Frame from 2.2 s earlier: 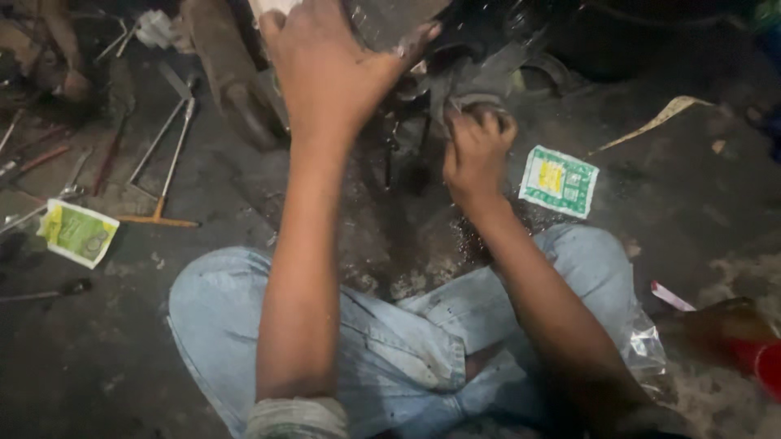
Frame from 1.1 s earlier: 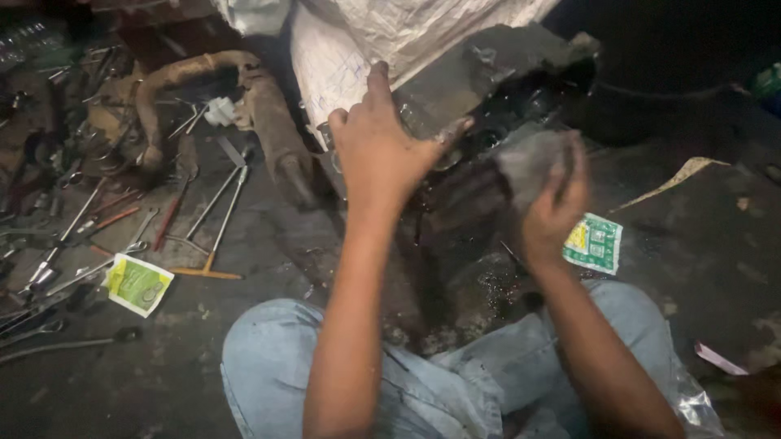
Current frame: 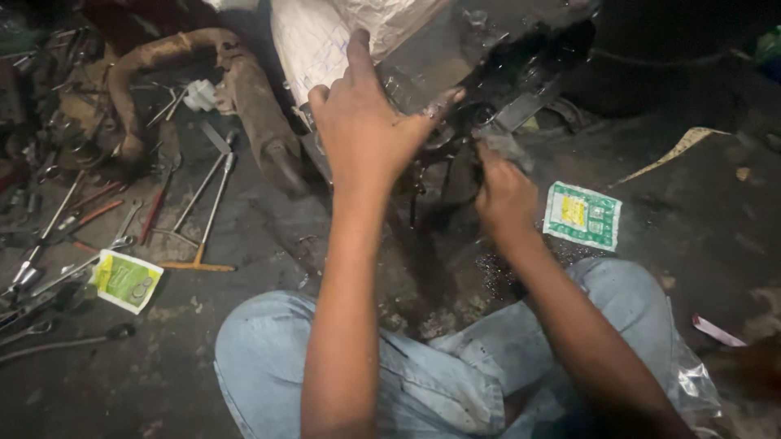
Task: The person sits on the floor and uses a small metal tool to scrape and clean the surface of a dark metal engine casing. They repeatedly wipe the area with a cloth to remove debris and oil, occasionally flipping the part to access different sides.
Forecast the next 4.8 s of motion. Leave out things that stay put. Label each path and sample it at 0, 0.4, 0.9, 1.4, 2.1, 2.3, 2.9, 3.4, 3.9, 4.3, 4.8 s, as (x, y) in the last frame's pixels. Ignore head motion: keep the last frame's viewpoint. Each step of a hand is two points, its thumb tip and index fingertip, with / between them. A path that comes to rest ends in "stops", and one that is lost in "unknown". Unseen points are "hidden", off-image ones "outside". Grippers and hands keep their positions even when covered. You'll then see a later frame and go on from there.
dirty grey cloth: (498, 149) (472, 161) (476, 149) (442, 189) (465, 164) (467, 164) (481, 161) (473, 163) (479, 164) (478, 163) (434, 179)
left hand: (459, 96)/(354, 30) (462, 96)/(349, 25) (459, 95)/(346, 24) (457, 101)/(347, 32) (459, 112)/(366, 35) (465, 126)/(366, 32) (468, 131)/(364, 22) (467, 125)/(358, 13) (469, 129)/(370, 5) (465, 126)/outside (457, 107)/outside
right hand: (489, 178)/(481, 139) (485, 184)/(480, 144) (477, 190)/(473, 152) (466, 216)/(455, 184) (492, 173)/(485, 140) (489, 157)/(499, 122) (506, 160)/(498, 154) (499, 167)/(489, 163) (503, 159)/(493, 150) (503, 162)/(504, 138) (442, 207)/(440, 190)

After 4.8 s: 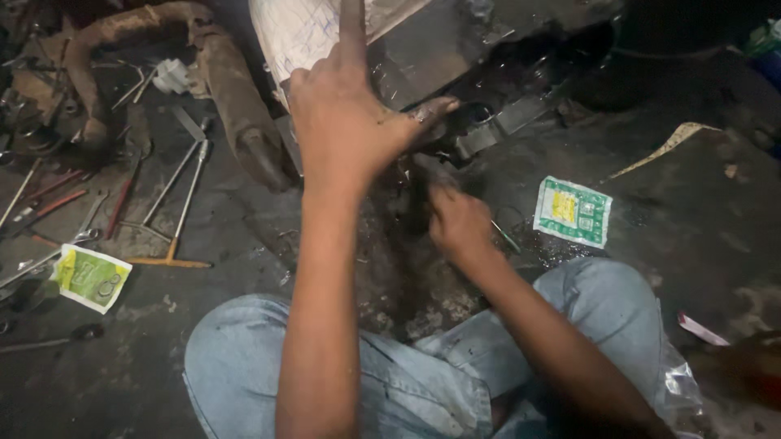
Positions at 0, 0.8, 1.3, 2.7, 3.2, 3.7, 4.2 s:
dark metal engine casing: (442, 73) (429, 81) (442, 80) (438, 70) (445, 72) (464, 64) (454, 72)
dirty grey cloth: (427, 180) (413, 186) (422, 187) (500, 164) (471, 188) (486, 164) (490, 165)
left hand: (451, 108)/outside (453, 96)/(357, 19) (456, 93)/(350, 10) (439, 89)/outside (453, 100)/outside (460, 102)/(365, 1) (464, 96)/(344, 2)
right hand: (434, 210)/(433, 192) (436, 213)/(431, 193) (437, 226)/(429, 200) (511, 186)/(505, 165) (483, 188)/(475, 176) (486, 187)/(490, 165) (506, 163)/(506, 158)

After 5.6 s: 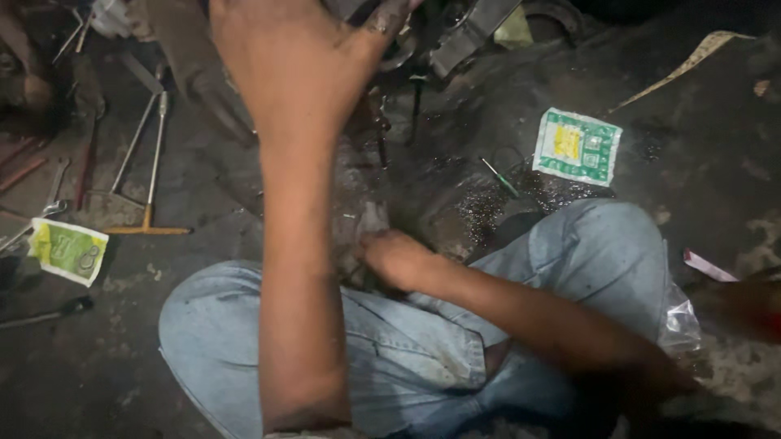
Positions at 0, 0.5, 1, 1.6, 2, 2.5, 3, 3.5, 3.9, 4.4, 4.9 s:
dark metal engine casing: hidden (402, 27) outside outside outside outside outside outside outside outside outside
dirty grey cloth: (364, 238) (360, 262) stops
small green-handled screwdriver: (500, 178) (494, 159) (487, 139) (486, 95) (475, 78) (480, 90) (483, 93) (488, 88) (473, 94) (486, 78) (504, 81)
right hand: (372, 271)/(356, 256) (439, 209)/(447, 183) (487, 155)/(499, 146) (473, 104)/(480, 88) (458, 92)/(465, 78) (462, 97)/(466, 82) (461, 97)/(473, 86) (465, 88)/(479, 87) (466, 94)/(496, 68) (486, 87)/(490, 80) (490, 87)/(498, 65)

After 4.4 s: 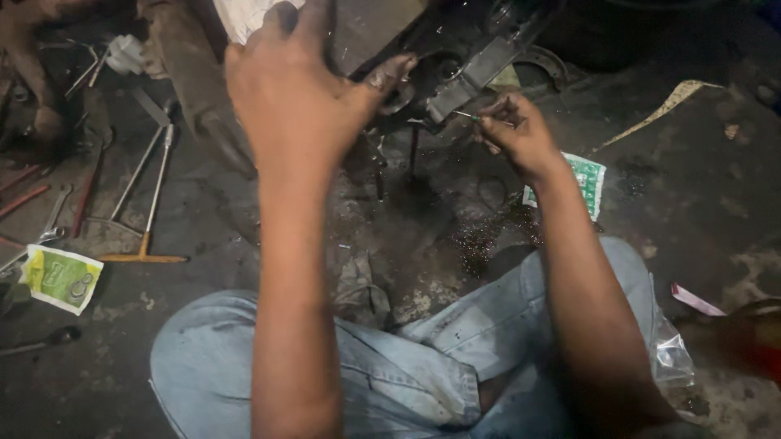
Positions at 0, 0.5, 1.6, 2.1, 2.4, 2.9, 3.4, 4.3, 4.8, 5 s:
dark metal engine casing: (400, 51) (402, 49) (337, 46) (326, 49) (372, 54) (409, 49) (416, 54) stops
small green-handled screwdriver: (483, 119) (499, 124) (508, 131) (472, 144) (469, 150) (485, 143) (509, 131) (489, 143) (498, 140) (482, 147)
left hand: (408, 65)/outside (403, 71)/outside (296, 65)/(228, 9) (271, 84)/(201, 23) (348, 84)/outside (409, 83)/outside (399, 83)/outside (405, 92)/outside (410, 89)/outside (411, 88)/outside
right hand: (484, 125)/(488, 119) (488, 125)/(495, 106) (513, 111)/(525, 134) (467, 141)/(481, 141) (460, 144)/(481, 134) (474, 136)/(487, 131) (502, 116)/(507, 142) (485, 123)/(494, 133) (483, 129)/(498, 136) (469, 146)/(478, 132)

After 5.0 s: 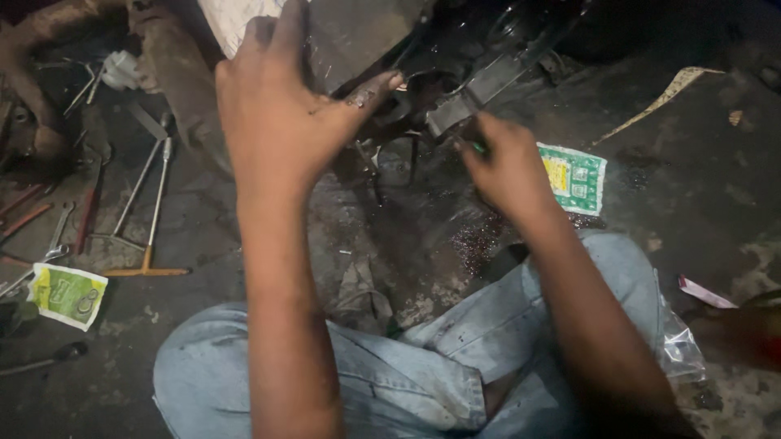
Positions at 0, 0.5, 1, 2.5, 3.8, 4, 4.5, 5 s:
dark metal engine casing: (398, 56) (397, 62) (390, 57) (389, 63) (384, 59) (388, 55) (386, 59) (376, 56)
small green-handled screwdriver: (473, 143) (468, 138) (446, 151) (472, 140) (481, 146) (478, 143) (447, 144) (460, 148)
left hand: (393, 87)/outside (399, 88)/(306, 1) (396, 73)/outside (392, 71)/(283, 22) (388, 63)/(293, 4) (388, 67)/outside (400, 64)/(295, 14) (390, 59)/(282, 19)
right hand: (460, 142)/(469, 127) (462, 143)/(470, 121) (440, 150)/(471, 134) (457, 142)/(462, 133) (484, 150)/(481, 141) (473, 142)/(471, 134) (440, 141)/(450, 135) (459, 147)/(464, 139)

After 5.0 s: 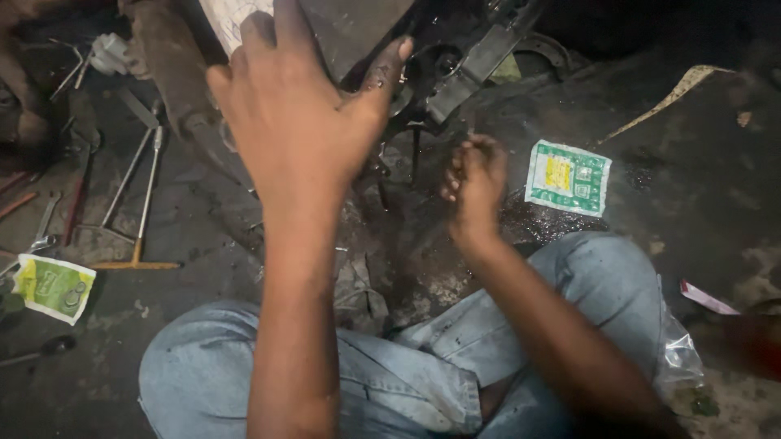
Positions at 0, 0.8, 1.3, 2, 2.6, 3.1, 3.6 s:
dark metal engine casing: (390, 51) (383, 52) (382, 55) (390, 67) (400, 65) (412, 57) (398, 57)
small green-handled screwdriver: (469, 149) (481, 141) (485, 137) (461, 147) (493, 167) (503, 146) (520, 121)
left hand: (406, 55)/(289, 7) (398, 53)/(282, 9) (403, 51)/(291, 15) (433, 70)/(311, 6) (450, 72)/(320, 1) (408, 62)/outside (398, 54)/(300, 3)
right hand: (468, 148)/(473, 140) (481, 138)/(488, 121) (475, 142)/(481, 132) (456, 145)/(496, 120) (507, 153)/(514, 143) (512, 128)/(501, 116) (520, 123)/(527, 108)

